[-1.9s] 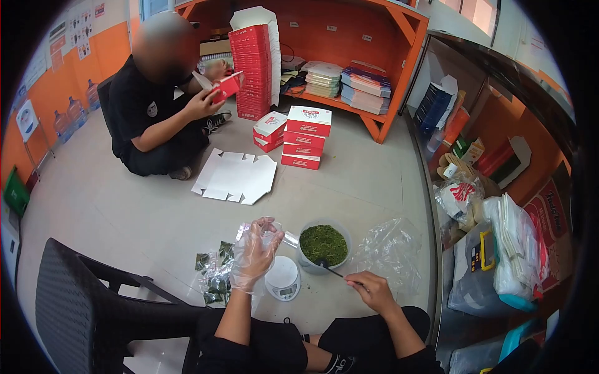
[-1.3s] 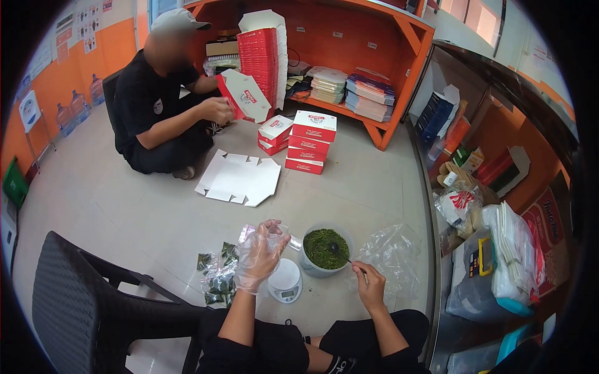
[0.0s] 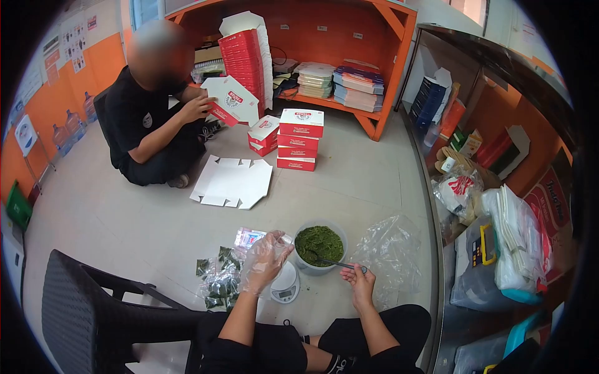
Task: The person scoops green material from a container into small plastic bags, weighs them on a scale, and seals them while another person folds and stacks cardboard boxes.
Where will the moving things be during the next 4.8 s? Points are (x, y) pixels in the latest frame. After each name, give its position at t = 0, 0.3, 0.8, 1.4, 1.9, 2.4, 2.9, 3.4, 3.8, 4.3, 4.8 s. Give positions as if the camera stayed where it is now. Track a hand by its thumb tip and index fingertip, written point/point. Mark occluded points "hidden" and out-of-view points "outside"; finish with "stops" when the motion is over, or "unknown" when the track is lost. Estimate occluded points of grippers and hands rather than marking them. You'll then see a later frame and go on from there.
black long-handled spoon: (336, 263) (341, 262) (371, 230) (370, 238) (364, 243) (363, 242) (361, 243) (348, 259) (365, 269) (365, 269) hidden
small clear zip bag: (282, 245) (289, 245) (318, 226) (325, 234) (324, 236) (324, 235) (324, 236) (319, 240) (329, 241) (332, 240) (335, 238)
left hand: (291, 248)/(281, 234) (296, 251)/(287, 237) (324, 233)/(322, 217) (330, 238)/(319, 226) (330, 240)/(318, 229) (331, 238)/(319, 229) (331, 239)/(320, 230) (329, 239)/(318, 230) (333, 243)/(326, 230) stops
right hand: (357, 264)/(348, 265) (363, 265)/(356, 266) (399, 237)/(390, 237) (389, 245)/(379, 244) (372, 254)/(370, 249) (367, 257)/(368, 251) (369, 258)/(369, 251) (356, 260)/(360, 258) (332, 246)/(338, 244) (342, 242)/(346, 240) (347, 241)/(351, 239)

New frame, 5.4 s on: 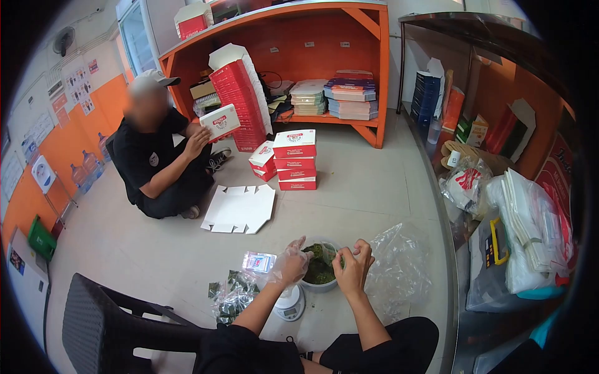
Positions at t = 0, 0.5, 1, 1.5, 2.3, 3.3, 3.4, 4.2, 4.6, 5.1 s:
small clear zip bag: (321, 253) (326, 254) (321, 256) (323, 255) (293, 257) (277, 258) (280, 257) (295, 268) (280, 301) (284, 298)
left hand: (310, 262)/(311, 251) (308, 258)/(310, 256) (306, 251)/(309, 226) (313, 263)/(324, 232) (273, 278)/(284, 267) (264, 272)/(275, 270) (270, 271)/(279, 270) (206, 258)/(209, 256) stops
right hand: (338, 259)/(340, 257) (340, 257)/(342, 257) (335, 258)/(336, 256) (335, 257)/(338, 255) (300, 264)/(303, 263) (288, 267)/(291, 266) (291, 264)/(294, 264) (304, 280)/(306, 277) (282, 305)/(284, 303) (312, 326)/(314, 326)

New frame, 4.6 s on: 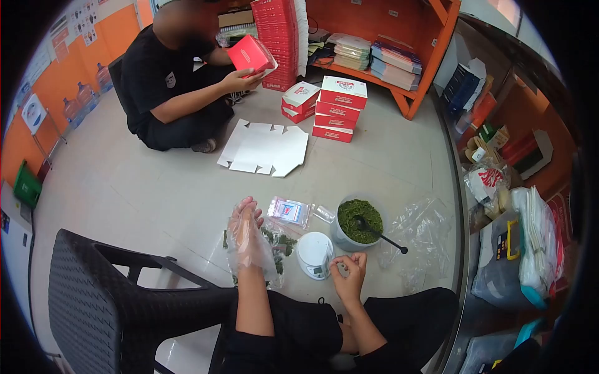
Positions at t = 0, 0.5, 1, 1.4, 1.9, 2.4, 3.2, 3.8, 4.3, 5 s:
small clear zip bag: (324, 259) (315, 254) (315, 254) (315, 254) (316, 254) (380, 239) (376, 253) stops
left hand: (251, 202)/(250, 200) (256, 203)/(253, 199) (260, 202)/(257, 200) (262, 203)/(258, 199) (292, 216)/(286, 211) (385, 242)/(386, 238) (378, 239)/(378, 241) (380, 243)/(379, 243) stops
right hand: (334, 265)/(336, 263) (341, 288)/(342, 287) (341, 290)/(339, 289) (332, 276)/(329, 283) (329, 261)/(333, 263) (397, 239)/(399, 237) (390, 244)/(390, 243) (387, 247)/(387, 245) (384, 251)/(386, 251) (383, 249)/(384, 251)

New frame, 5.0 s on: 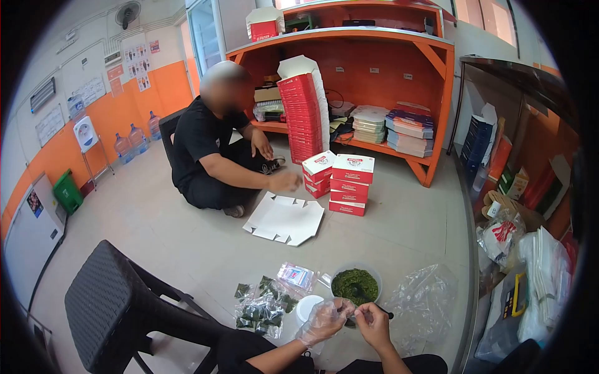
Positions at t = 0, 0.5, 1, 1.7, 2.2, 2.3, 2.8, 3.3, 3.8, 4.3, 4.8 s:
small clear zip bag: (351, 316) (346, 318) (329, 309) (275, 324) hidden hidden hidden hidden hidden hidden hidden
small clear zip bag: hidden hidden hidden (296, 275) (323, 279) (319, 277) (310, 275) (330, 294) (343, 318) (351, 317) (341, 326)
left hand: (351, 308)/(349, 308) (351, 308)/(350, 308) (328, 299)/(328, 300) (212, 261)/(216, 261) (209, 260)/(214, 261) (208, 261)/(213, 262) (229, 260)/(236, 263) (323, 295)/(325, 290) (340, 324)/(348, 307) (347, 320)/(345, 324) (346, 327)/(346, 325)
right hand: (357, 311)/(359, 312) (355, 312)/(356, 313) (348, 311)/(351, 314) (291, 321)/(291, 320) (327, 282)/(330, 281) (322, 283)/(324, 282) (313, 267)/(317, 266) (334, 300)/(352, 285) (350, 324)/(351, 322) (353, 324)/(358, 326) (346, 329)/(348, 332)

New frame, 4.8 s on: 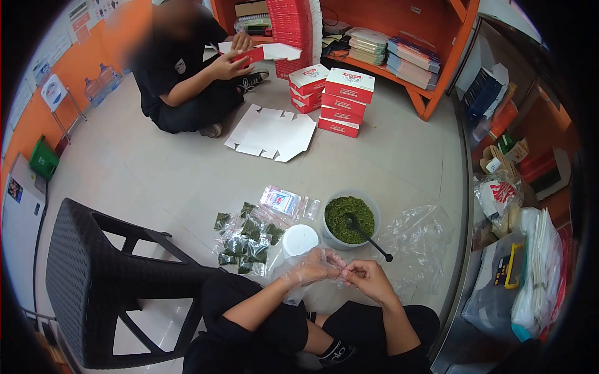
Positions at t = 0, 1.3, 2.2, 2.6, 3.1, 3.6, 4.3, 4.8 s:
black long-handled spoon: (369, 239) (369, 239) (369, 239) (381, 242) (383, 228) (386, 230) (372, 231) (365, 234)
small clear zip bag: (339, 271) (353, 235) (347, 260) (324, 238) (302, 220) (300, 220) stops
left hand: (343, 271)/(342, 267) (330, 246)/(321, 241) (348, 278)/(353, 246) (335, 242)/(331, 227) (315, 224)/(308, 209) (312, 224)/(308, 210) (313, 224)/(305, 209) (313, 225)/(303, 207)
right hand: (343, 273)/(344, 276) (364, 244)/(362, 246) (351, 260)/(359, 259) (387, 246)/(399, 239) (383, 235)/(382, 230) (384, 236)/(382, 232) (377, 235)/(373, 231) (377, 238)/(370, 236)

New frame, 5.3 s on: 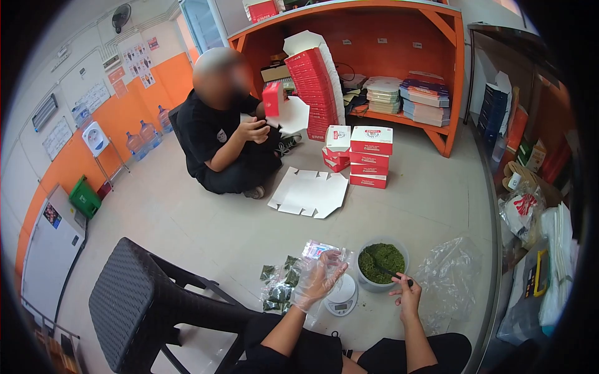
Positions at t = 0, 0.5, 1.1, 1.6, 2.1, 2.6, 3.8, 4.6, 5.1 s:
black long-handled spoon: (389, 272) (400, 273) (410, 272) (410, 274) (425, 261) (442, 252) (450, 254) (448, 257) (430, 264)
small clear zip bag: (331, 264) (332, 264) (339, 265) (340, 266) (361, 256) (386, 257) (386, 251) (385, 256) (379, 255)
left hand: (346, 267)/(336, 254) (346, 268)/(337, 254) (352, 268)/(342, 253) (353, 270)/(344, 255) (367, 262)/(363, 246) (388, 261)/(391, 249) (396, 253)/(389, 243) (393, 258)/(387, 244) (385, 257)/(381, 241)
right hand: (405, 275)/(398, 275) (416, 276)/(410, 276) (422, 278)/(416, 277) (424, 280)/(417, 279) (441, 263)/(432, 265) (445, 251)/(437, 254) (434, 260)/(432, 257) (439, 259)/(433, 258) (424, 265)/(418, 265)

